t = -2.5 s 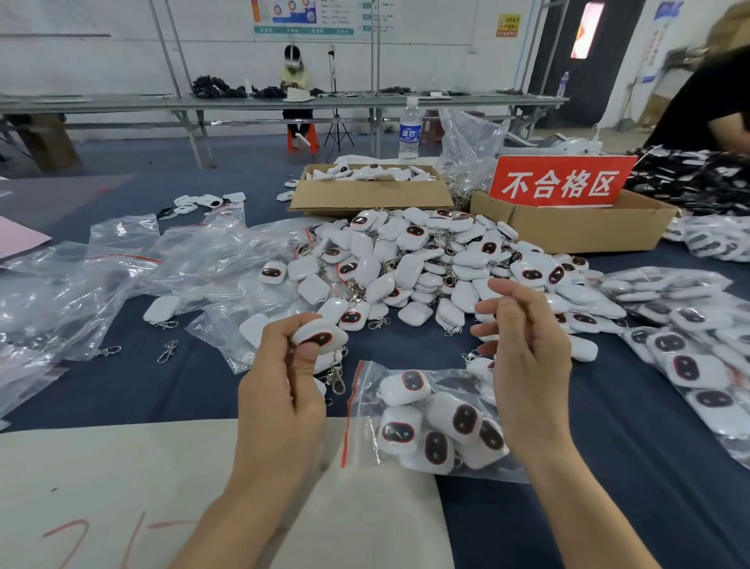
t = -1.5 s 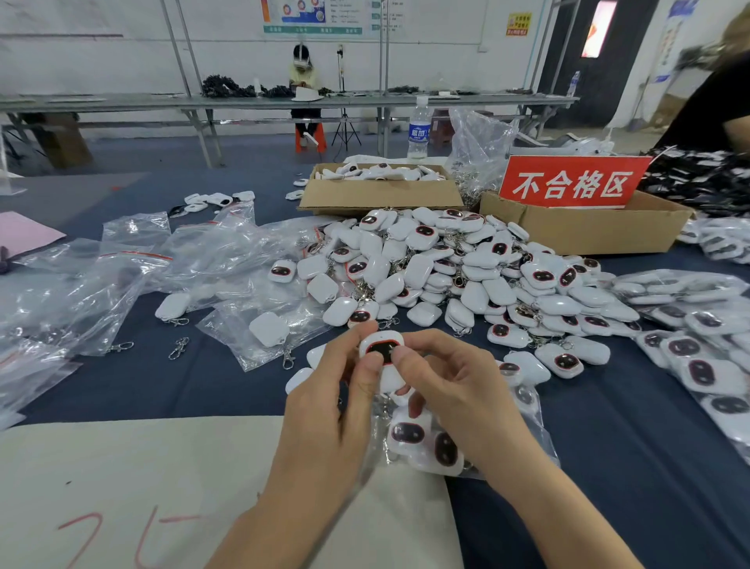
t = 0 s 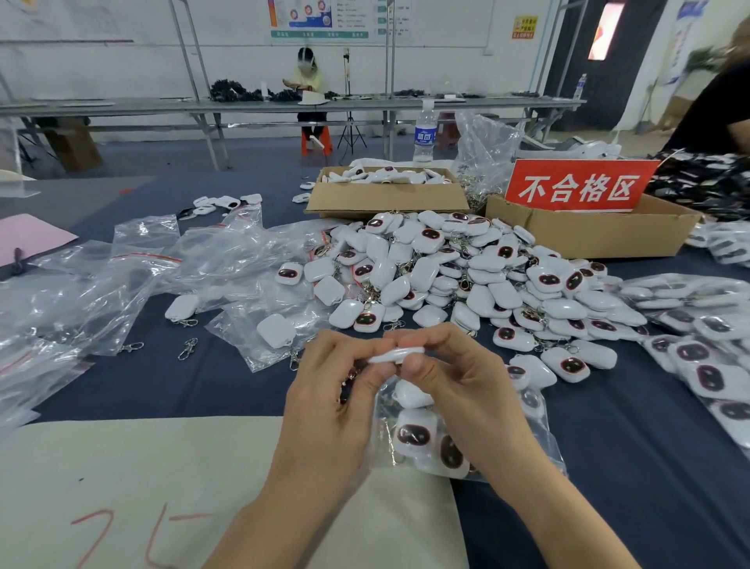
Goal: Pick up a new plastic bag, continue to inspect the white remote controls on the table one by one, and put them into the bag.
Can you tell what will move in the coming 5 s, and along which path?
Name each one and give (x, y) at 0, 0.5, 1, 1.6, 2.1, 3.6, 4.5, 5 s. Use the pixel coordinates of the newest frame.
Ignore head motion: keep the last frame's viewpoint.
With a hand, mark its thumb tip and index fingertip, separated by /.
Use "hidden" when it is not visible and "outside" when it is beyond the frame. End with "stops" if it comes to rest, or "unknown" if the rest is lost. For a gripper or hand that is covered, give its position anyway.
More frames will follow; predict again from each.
white key fob remote: (395, 355) (391, 359) (380, 366) (341, 374) (378, 406) hidden hidden hidden
white key fob remote: hidden hidden hidden hidden hidden (335, 382) (306, 367) (304, 340)
left hand: (380, 359)/(393, 344) (380, 365)/(390, 344) (367, 343)/(387, 340) (323, 346)/(339, 357) (359, 369)/(380, 388) (352, 374)/(359, 359) (299, 338)/(306, 378) (312, 344)/(303, 325)
right hand: (398, 357)/(398, 350) (401, 357)/(382, 337) (397, 353)/(381, 352) (456, 317)/(434, 310) (489, 324)/(470, 301) (484, 326)/(468, 306) (512, 314)/(495, 293) (537, 308)/(519, 288)

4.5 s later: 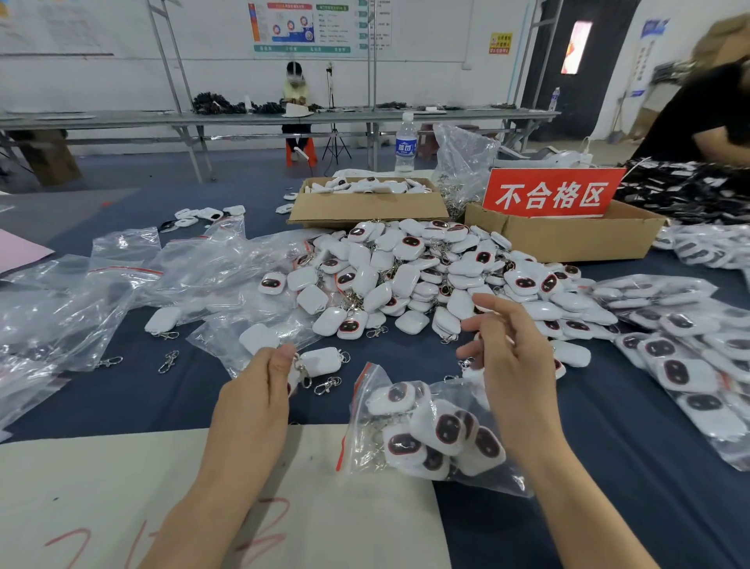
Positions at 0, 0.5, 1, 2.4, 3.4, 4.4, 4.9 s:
white key fob remote: (289, 375) (287, 347) (302, 346) (367, 353) (446, 310) (381, 344) (368, 346)
left hand: (281, 346)/(289, 386) (294, 352)/(285, 333) (290, 347)/(297, 312) (359, 355)/(361, 327) (333, 344)/(356, 332) (380, 362)/(384, 341) (376, 365)/(388, 354)
right hand: (488, 316)/(470, 296) (511, 310)/(493, 291) (516, 312)/(499, 288) (396, 340)/(381, 327) (463, 301)/(442, 308) (402, 339)/(386, 328) (449, 308)/(412, 306)

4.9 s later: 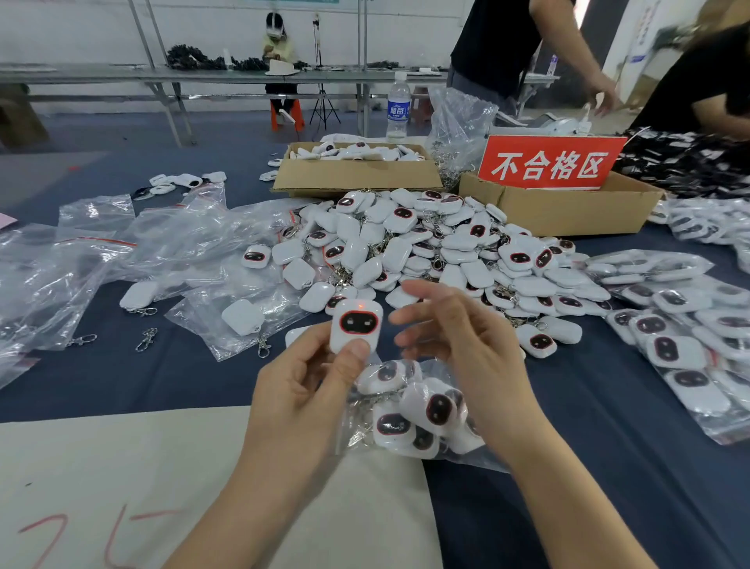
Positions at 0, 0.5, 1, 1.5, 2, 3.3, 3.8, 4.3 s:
white key fob remote: (356, 327) (283, 312) (366, 364) (333, 332) (368, 390) hidden hidden hidden
white key fob remote: (300, 338) (300, 338) (300, 338) (300, 338) (300, 338) (315, 338) (333, 341) (341, 289)
left hand: (364, 347)/(377, 335) (275, 314)/(286, 357) (357, 360)/(354, 400) (303, 318)/(314, 366) (352, 364)/(344, 414) (319, 356)/(308, 320) (310, 308)/(327, 317) (337, 294)/(350, 285)
right hand: (443, 286)/(403, 284) (515, 278)/(489, 269) (367, 339)/(352, 326) (398, 319)/(372, 308) (374, 375)/(354, 361) (360, 400)/(344, 363) (341, 330)/(331, 302) (347, 302)/(347, 293)

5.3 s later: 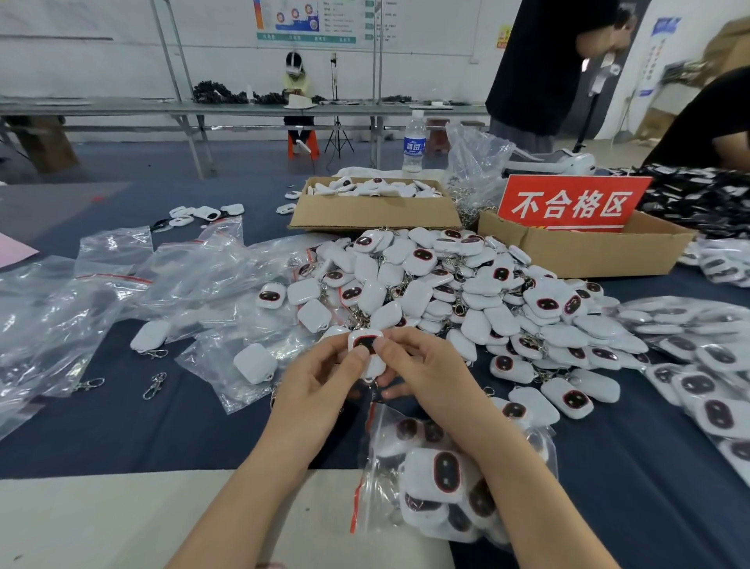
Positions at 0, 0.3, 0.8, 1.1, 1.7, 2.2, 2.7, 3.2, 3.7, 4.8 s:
clear zip bag with red seal: (445, 478) (445, 478) (445, 478) (445, 478) (445, 478) (445, 478) (445, 478) (445, 478) (445, 478) (457, 467)
left hand: (362, 348)/(376, 338) (373, 358)/(385, 336) (370, 361)/(380, 347) (369, 354)/(377, 344) (360, 357)/(369, 344) (361, 356)/(361, 327) (361, 355)/(370, 340) (353, 352)/(360, 337) (353, 356)/(355, 340) (382, 432)/(383, 426)
right hand: (376, 342)/(369, 342) (379, 341)/(371, 346) (373, 343)/(367, 344) (377, 341)/(372, 342) (386, 346)/(378, 340) (381, 344)/(380, 322) (383, 355)/(379, 338) (373, 362)/(369, 348) (376, 365)/(385, 337) (391, 374)/(395, 383)

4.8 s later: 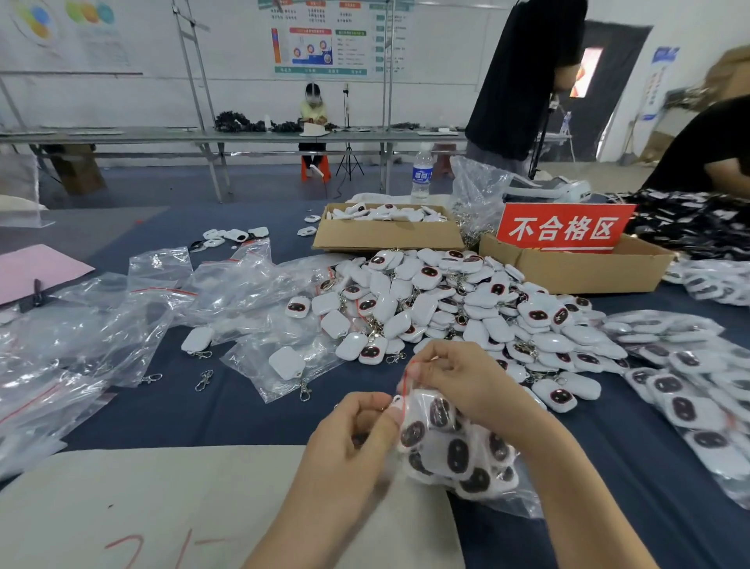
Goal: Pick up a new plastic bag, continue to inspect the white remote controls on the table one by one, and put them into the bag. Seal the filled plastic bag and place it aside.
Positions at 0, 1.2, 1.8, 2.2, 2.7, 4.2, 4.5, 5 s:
clear zip bag with red seal: (457, 443) (430, 405) (387, 399) (370, 395) (371, 396) (371, 400) stops
left hand: (396, 411)/(397, 406) (393, 338)/(404, 360) (344, 321)/(359, 333) (325, 323)/(333, 335) (323, 328)/(330, 342) (359, 335)/(368, 331) (358, 335)/(368, 330) (364, 339)/(373, 337)
right hand: (403, 367)/(406, 375) (510, 314)/(481, 323) (427, 314)/(405, 325) (397, 318)/(382, 328) (397, 324)/(387, 331) (372, 336)/(366, 349) (372, 339)/(364, 349) (367, 343)/(362, 343)

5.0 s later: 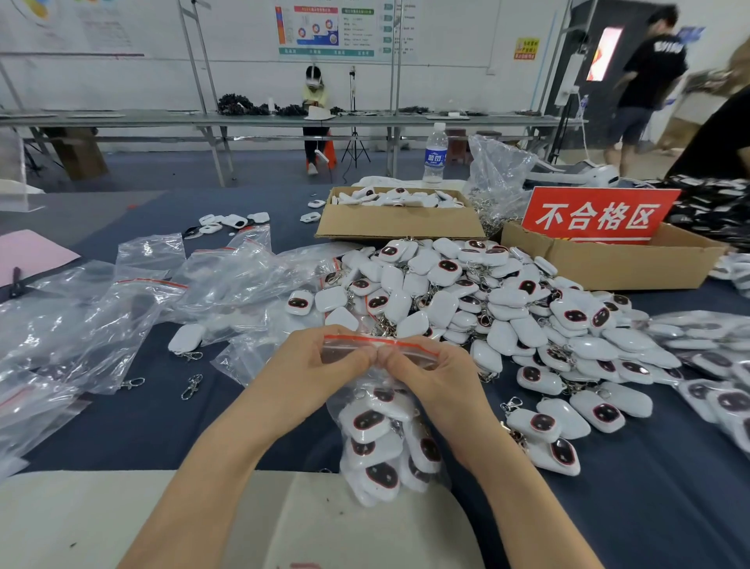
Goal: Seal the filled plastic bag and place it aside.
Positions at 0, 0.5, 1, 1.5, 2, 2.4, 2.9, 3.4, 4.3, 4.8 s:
clear zip bag with red seal: (386, 422) (385, 423) (386, 420) (387, 416) (387, 417) (387, 416) (390, 386) (354, 349) (337, 343) (330, 345)
left hand: (376, 347)/(388, 345) (369, 348)/(376, 350) (363, 343)/(372, 341) (355, 339)/(366, 336) (347, 342)/(345, 352) (338, 334)/(349, 342) (354, 296)/(369, 307) (340, 261)/(360, 264) (317, 240)/(335, 262) (323, 248)/(323, 263)
right hand: (380, 351)/(374, 351) (377, 350)/(372, 350) (383, 346)/(377, 349) (388, 347)/(382, 347) (388, 347)/(382, 348) (388, 345)/(383, 345) (410, 322)/(408, 306) (347, 275)/(352, 280) (354, 289)/(369, 296) (376, 288)/(390, 299)

